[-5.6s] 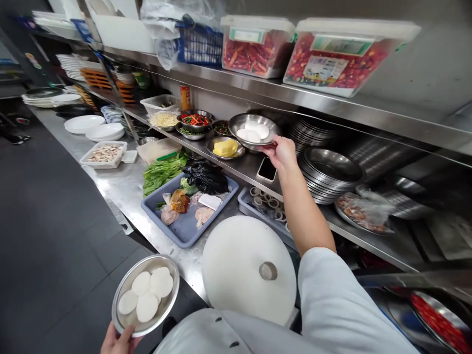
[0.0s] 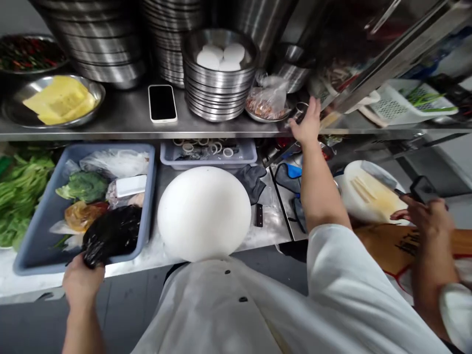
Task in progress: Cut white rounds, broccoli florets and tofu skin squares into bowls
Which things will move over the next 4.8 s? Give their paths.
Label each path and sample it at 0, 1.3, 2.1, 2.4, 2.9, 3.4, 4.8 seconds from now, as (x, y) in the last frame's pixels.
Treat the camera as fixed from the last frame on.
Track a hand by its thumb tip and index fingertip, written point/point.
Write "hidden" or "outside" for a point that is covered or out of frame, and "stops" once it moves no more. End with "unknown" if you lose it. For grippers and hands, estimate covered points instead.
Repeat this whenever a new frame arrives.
black plastic bag: (111, 234) (122, 232) (111, 231) stops
cleaver with black handle: hidden (217, 225) (219, 216) (213, 209) (206, 192) (182, 196) (209, 187)
head of broccoli: (85, 186) (85, 186) (94, 189) (165, 215) (200, 224) (199, 230) (195, 228)
left hand: (101, 257)/(90, 242) (118, 235)/(119, 233) (89, 202)/(87, 187) (149, 229)/(162, 216) (196, 230)/(196, 216) (194, 236)/(197, 222) (191, 239)/(188, 222)
right hand: (300, 118)/(308, 115) (218, 254)/(226, 240) (216, 247)/(223, 238) (220, 239)/(222, 231) (217, 239)/(217, 230) (206, 233)/(206, 228) (224, 223)/(226, 221)

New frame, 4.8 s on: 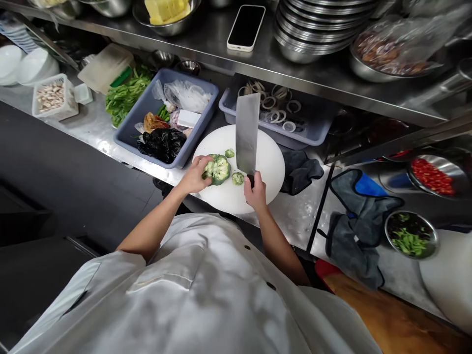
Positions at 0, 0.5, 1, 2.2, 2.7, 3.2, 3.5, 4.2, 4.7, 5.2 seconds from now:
cleaver with black handle: (247, 138) (225, 134) (237, 128) (215, 136) (218, 127) (219, 131) (219, 134) (237, 128) (211, 125) (228, 132)
head of broccoli: (218, 169) (214, 163) (216, 160) (213, 167) (213, 164) (215, 160) (214, 159) (210, 162) (208, 162) (211, 160)
left hand: (211, 175)/(215, 160) (209, 167)/(215, 161) (215, 160)/(220, 152) (211, 164)/(212, 156) (210, 163)/(215, 154) (213, 160)/(221, 151) (213, 159)/(218, 147) (206, 165)/(211, 156) (203, 168)/(212, 161) (211, 162)/(215, 159)
right hand: (244, 178)/(247, 179) (223, 178)/(225, 174) (233, 167)/(236, 168) (221, 172)/(222, 174) (220, 173)/(222, 173) unknown

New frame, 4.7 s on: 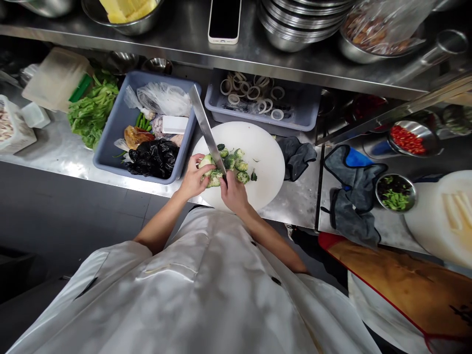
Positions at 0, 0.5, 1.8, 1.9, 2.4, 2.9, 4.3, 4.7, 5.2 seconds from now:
cleaver with black handle: (207, 132) (227, 135) (225, 130) (210, 131) (234, 130) (200, 141) (278, 171) stops
head of broccoli: (211, 170) (214, 167) (211, 167) (211, 167) (209, 168) (208, 174) (157, 131) stops
left hand: (207, 177)/(215, 168) (214, 170)/(217, 166) (200, 180)/(204, 168) (201, 181)/(205, 169) (200, 179)/(196, 176) (206, 178)/(209, 172) (168, 145)/(155, 132) (228, 176)/(231, 153) (230, 166)/(236, 150)
right hand: (220, 179)/(221, 177) (237, 164)/(240, 166) (230, 174)/(232, 172) (221, 177)/(223, 175) (239, 167)/(242, 168) (217, 174)/(219, 171) (269, 200)/(270, 199) stops

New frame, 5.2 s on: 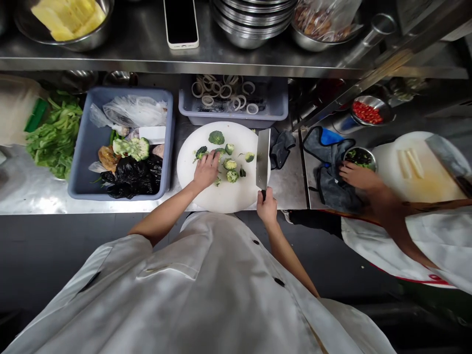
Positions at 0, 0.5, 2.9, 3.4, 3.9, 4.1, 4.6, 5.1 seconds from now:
cleaver with black handle: (263, 162) (263, 161) hidden (195, 141) (213, 140) (200, 146) (196, 158) (197, 154)
head of broccoli: (131, 148) (131, 148) (202, 180) (200, 178) (196, 179) (196, 178) (189, 180) (183, 181)
left hand: (217, 168)/(220, 152) (232, 159)/(221, 133) (193, 173)/(188, 180) (191, 172)/(191, 178) (181, 170)/(194, 177) (184, 170)/(198, 176) (180, 172)/(186, 177) (182, 179)/(181, 182)

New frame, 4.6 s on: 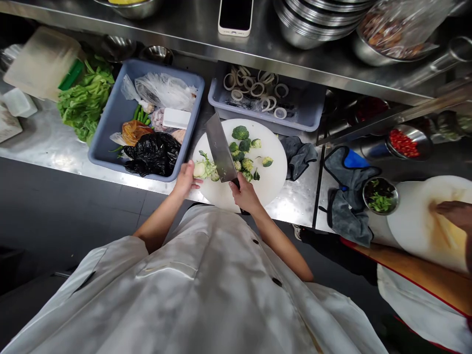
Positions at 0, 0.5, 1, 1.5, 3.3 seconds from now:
steel bowl with a few white rounds: hidden hidden hidden outside (240, 7)
cleaver with black handle: (221, 150) (223, 146) (264, 174) (225, 187) (225, 186)
head of broccoli: (204, 170) (198, 170) (238, 76) hidden hidden
steel bowl of yellow tofu skin: (130, 4) (130, 4) (130, 4) (130, 4) outside
left hand: (198, 160)/(200, 167) (197, 168)/(195, 170) (225, 142)/(230, 135) (234, 103)/(237, 98) outside
right hand: (230, 183)/(229, 179) (224, 172)/(227, 174) (264, 208)/(266, 213) (246, 212)/(243, 212) (260, 21)/(265, 26)

